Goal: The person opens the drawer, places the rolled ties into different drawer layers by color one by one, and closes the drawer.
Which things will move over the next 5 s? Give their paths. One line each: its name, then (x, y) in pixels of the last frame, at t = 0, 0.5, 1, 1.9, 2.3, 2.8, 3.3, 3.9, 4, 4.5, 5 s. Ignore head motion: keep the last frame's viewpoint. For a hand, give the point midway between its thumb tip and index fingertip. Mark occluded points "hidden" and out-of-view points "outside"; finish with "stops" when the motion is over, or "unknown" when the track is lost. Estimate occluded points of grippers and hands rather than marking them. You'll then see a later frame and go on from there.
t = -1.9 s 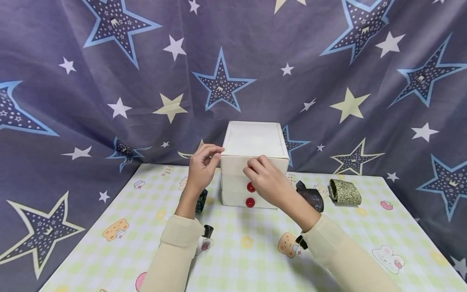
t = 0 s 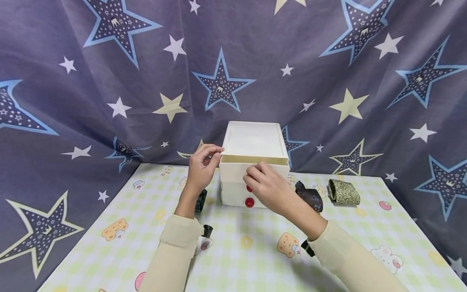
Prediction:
white plastic drawer with red knob: (254, 171) (254, 173) (254, 175) (254, 177) (254, 178) (255, 181) (254, 182) (254, 184) stops
right hand: (242, 178) (242, 182) (243, 184) (242, 190) (243, 192) (241, 199) (240, 199) (241, 202) (241, 202) (242, 203) (242, 206)

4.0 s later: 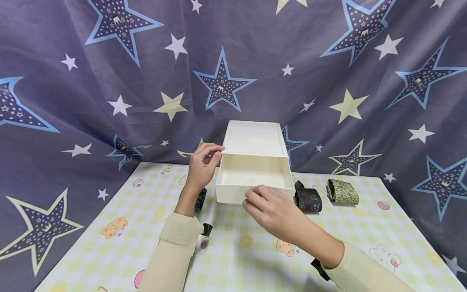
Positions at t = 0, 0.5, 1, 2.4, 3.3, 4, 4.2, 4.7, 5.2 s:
right hand: (242, 201) (242, 202) (242, 205) (246, 211) (302, 174) (326, 172) (330, 175) (331, 185) (331, 193)

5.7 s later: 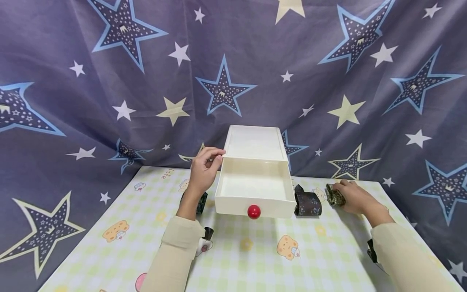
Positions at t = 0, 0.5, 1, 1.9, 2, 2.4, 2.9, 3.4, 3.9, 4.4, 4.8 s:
green floral rolled tie: (338, 195) (337, 193) (337, 189) (337, 170) (336, 167) (332, 158) (319, 147) (305, 144) (284, 150) (262, 165) (258, 178)
right hand: (327, 197) (326, 195) (331, 191) (332, 174) (332, 170) (329, 161) (316, 149) (301, 147) (282, 155) (263, 169) (259, 178)

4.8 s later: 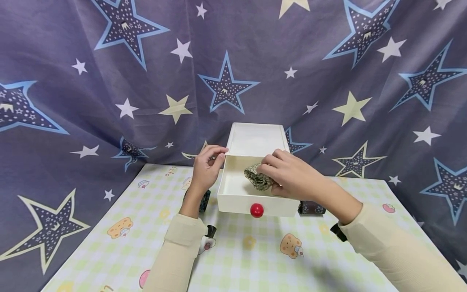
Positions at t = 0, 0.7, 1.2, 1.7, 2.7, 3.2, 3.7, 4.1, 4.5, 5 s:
right hand: (262, 176) (256, 179) (254, 186) (256, 185) (249, 188) (241, 201) (239, 207) (240, 207) (240, 209) (245, 210)

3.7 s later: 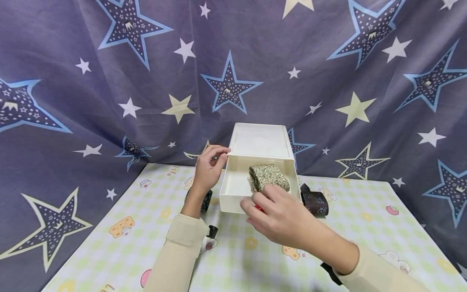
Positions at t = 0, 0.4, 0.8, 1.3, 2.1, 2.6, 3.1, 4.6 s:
right hand: (241, 208) (243, 207) (242, 210) (247, 210) (249, 208) (250, 205) (249, 203) (248, 194)

